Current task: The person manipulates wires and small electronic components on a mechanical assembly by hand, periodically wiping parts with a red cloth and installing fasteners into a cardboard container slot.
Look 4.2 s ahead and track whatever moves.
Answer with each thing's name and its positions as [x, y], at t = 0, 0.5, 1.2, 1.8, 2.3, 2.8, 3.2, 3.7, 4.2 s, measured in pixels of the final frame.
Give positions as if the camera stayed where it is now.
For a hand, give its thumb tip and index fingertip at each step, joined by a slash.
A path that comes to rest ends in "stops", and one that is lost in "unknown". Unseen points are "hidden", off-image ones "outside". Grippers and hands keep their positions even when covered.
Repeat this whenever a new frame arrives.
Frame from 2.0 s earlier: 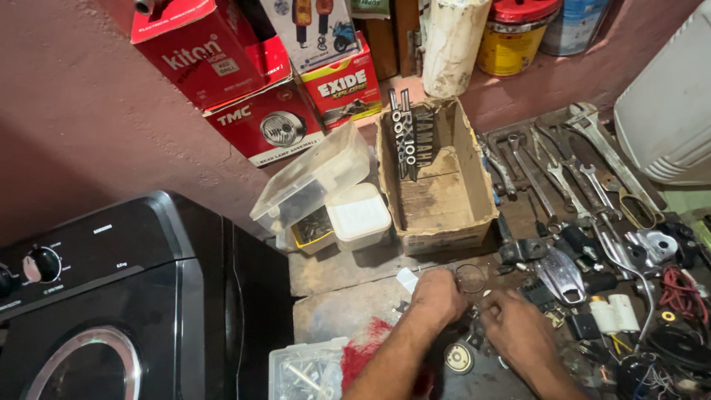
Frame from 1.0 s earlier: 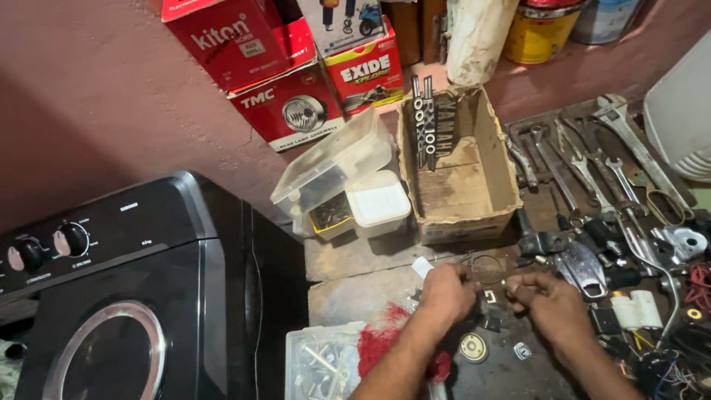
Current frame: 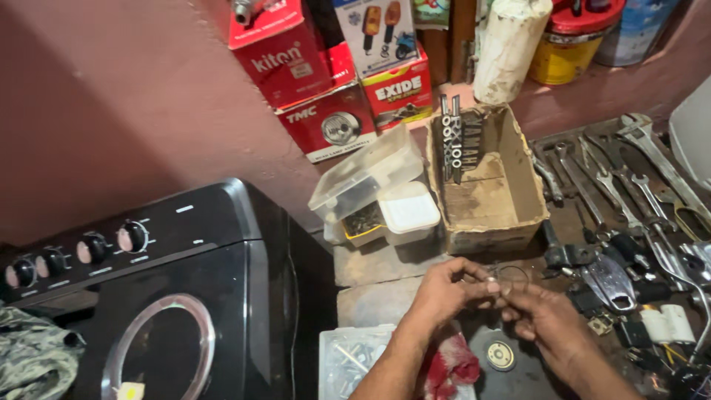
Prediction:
red cloth: [450, 358] [427, 349] [496, 309] [603, 276] [670, 272] [642, 276] [609, 283] [605, 295] [599, 301]
small white washer: [492, 282] [429, 269] hidden hidden hidden hidden hidden hidden hidden
left hand: [495, 287]/[487, 282] [433, 270]/[434, 262] [478, 292]/[486, 291] [559, 322]/[561, 317] [600, 337]/[591, 333] [588, 327]/[587, 331] [504, 300]/[496, 287] [493, 303]/[492, 294] [498, 320]/[491, 311]
right hand: [508, 291]/[499, 294] [434, 335]/[443, 316] [503, 307]/[505, 280] [596, 273]/[603, 254] [649, 271]/[656, 254] [612, 275]/[607, 261] [592, 274]/[573, 261] [611, 281]/[594, 266] [605, 288]/[585, 274]

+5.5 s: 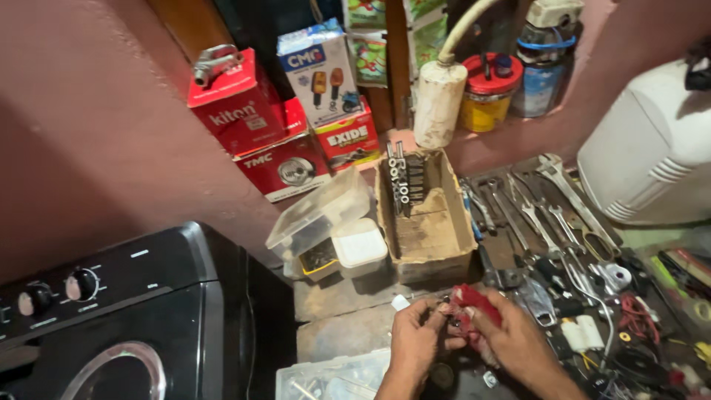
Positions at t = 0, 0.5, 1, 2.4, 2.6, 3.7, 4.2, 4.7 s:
red cloth: [471, 313] [547, 301] [537, 314] [463, 318] [457, 321] [411, 322] [451, 327] [477, 313]
small silver square part: [490, 380] [490, 380] [490, 380] [490, 380] [490, 380] [485, 340] hidden hidden
small black plastic part: [447, 304] [515, 322] [513, 298] hidden hidden hidden hidden hidden
left hand: [448, 304]/[454, 311] [505, 311]/[503, 309] [496, 288]/[502, 291] [463, 310]/[457, 301] [457, 309]/[451, 302] [393, 313]/[397, 290] [436, 305]/[445, 306] [486, 289]/[476, 296]
right hand: [470, 311]/[470, 300] [547, 289]/[547, 278] [542, 298]/[524, 281] [538, 369]/[550, 362] [535, 368]/[544, 362] [491, 347]/[488, 337] [457, 340]/[456, 321] [490, 329]/[496, 308]

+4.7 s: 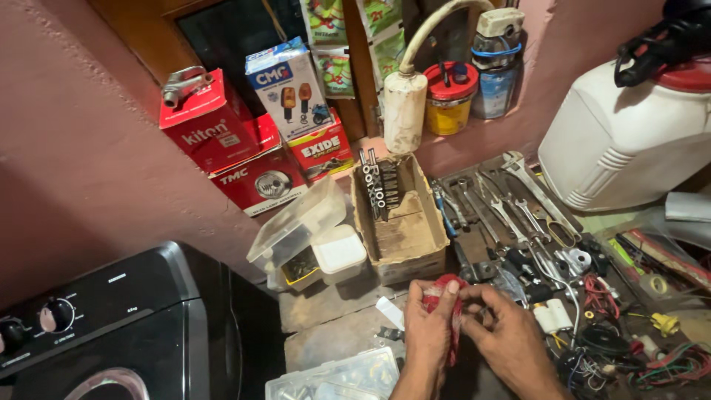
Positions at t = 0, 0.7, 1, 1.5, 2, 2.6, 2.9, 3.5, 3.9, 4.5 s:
red cloth: [447, 306] [457, 309] [465, 315] [533, 294] [579, 271] [456, 292] [458, 307] [448, 312] [380, 307] [355, 315]
small silver square part: hidden [465, 306] [481, 301] [558, 283] [612, 282] [532, 286] [511, 310] hidden hidden hidden
left hand: [453, 282]/[446, 289] [444, 274]/[455, 290] [443, 280]/[456, 289] [521, 261]/[525, 270] [570, 244]/[565, 250] [441, 266]/[443, 278] [446, 281]/[447, 289] [436, 283]/[437, 290] [364, 286]/[370, 294] [345, 295]/[349, 300]
right hand: [461, 319]/[466, 300] [463, 319]/[463, 300] [487, 315]/[479, 293] [557, 299]/[556, 281] [617, 298]/[609, 282] [542, 297]/[533, 281] [520, 334]/[514, 316] [535, 365]/[508, 333] [457, 326]/[455, 316] [436, 299]/[443, 295]

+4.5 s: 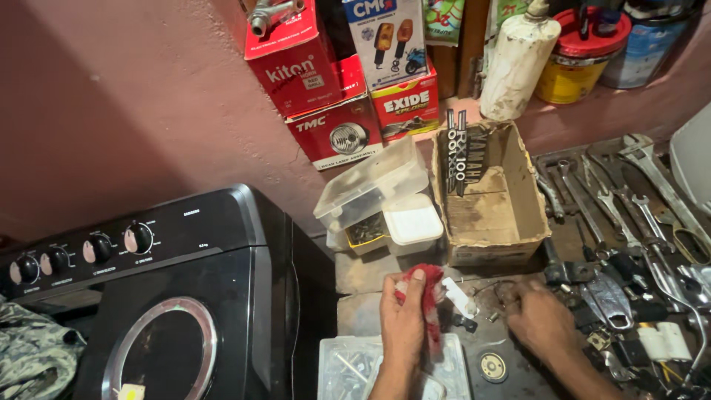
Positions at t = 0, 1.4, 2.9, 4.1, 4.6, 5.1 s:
red cloth: [425, 298] [489, 312] [456, 220] [448, 217] [448, 222] [436, 266]
thin wire ring: [505, 293] [513, 318] [479, 214] hidden hidden [494, 183]
left hand: [418, 274]/[420, 280] [497, 293]/[494, 295] [463, 201]/[457, 204] [452, 200]/[446, 204] [447, 205]/[444, 208] [438, 235]/[435, 243]
right hand: [509, 295]/[517, 292] [531, 329]/[510, 325] [504, 220]/[489, 218] [483, 192]/[487, 195] [484, 187]/[484, 184] [508, 260]/[503, 254]

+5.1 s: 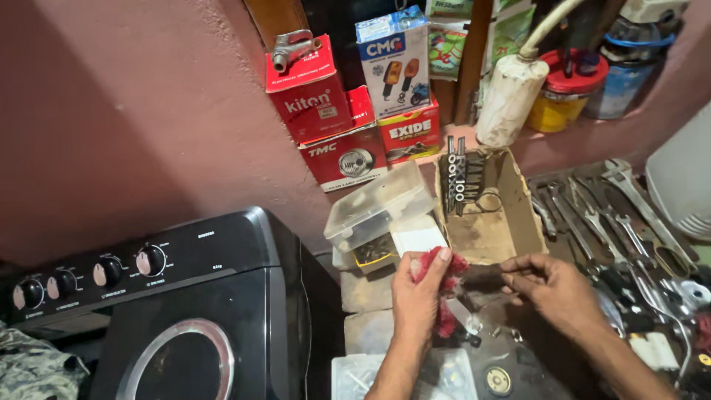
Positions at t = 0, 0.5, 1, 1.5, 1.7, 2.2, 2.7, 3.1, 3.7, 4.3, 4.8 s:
red cloth: [442, 283] [425, 307] [465, 311] [527, 326] [551, 343] [535, 352] [625, 356] [668, 354] [578, 355] [436, 327] [423, 326]
small translucent white piece: hidden [479, 318] [498, 312] [551, 319] [549, 327] [544, 348] outside hidden hidden hidden hidden
left hand: [443, 254]/[440, 261] [422, 297]/[425, 284] [458, 292]/[455, 290] [519, 303]/[512, 302] [544, 317]/[537, 313] [547, 331]/[535, 316] [633, 337]/[619, 327] [670, 338]/[636, 310] [567, 338]/[564, 322] [429, 310]/[421, 297] [418, 311]/[410, 299]
right hand: [508, 276]/[502, 270] [475, 321]/[475, 311] [506, 322]/[500, 308] [572, 330]/[556, 315] [549, 338]/[543, 320] [540, 358]/[538, 337] outside outside [651, 344]/[652, 332] [513, 337]/[511, 325] [489, 335]/[492, 316]

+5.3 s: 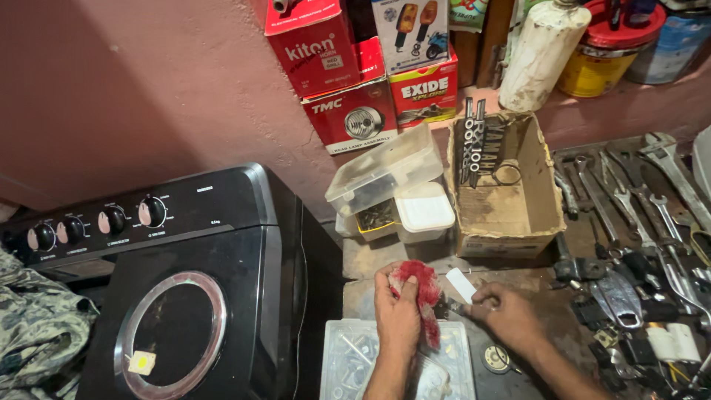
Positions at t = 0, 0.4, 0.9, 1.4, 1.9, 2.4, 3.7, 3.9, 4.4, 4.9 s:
red cloth: [419, 293] [420, 293] [484, 302] [527, 316] [531, 323] [531, 332] [441, 300] [440, 303] [442, 305] [478, 317]
round cream metal disc: [497, 359] [497, 359] [497, 359] [497, 359] [497, 359] [497, 359] [497, 359] [497, 359] [488, 348] [509, 320]
black notched strip: [458, 308] [465, 306] hidden hidden hidden [590, 353] hidden hidden hidden hidden
left hand: [413, 277]/[407, 266] [416, 273]/[409, 264] [490, 286]/[473, 262] [534, 304]/[522, 284] [536, 314]/[519, 292] [535, 323]/[521, 302] [437, 283]/[435, 269] [439, 290]/[437, 271] [440, 293]/[438, 274] [482, 297]/[482, 289]
right hand: [470, 308]/[480, 304] [469, 315]/[479, 307] [497, 326]/[496, 312] [543, 344]/[541, 342] [593, 374]/[598, 362] [586, 382]/[584, 369] [487, 359]/[501, 352] [489, 354]/[495, 353] [477, 346]/[488, 322] [504, 338]/[514, 313]

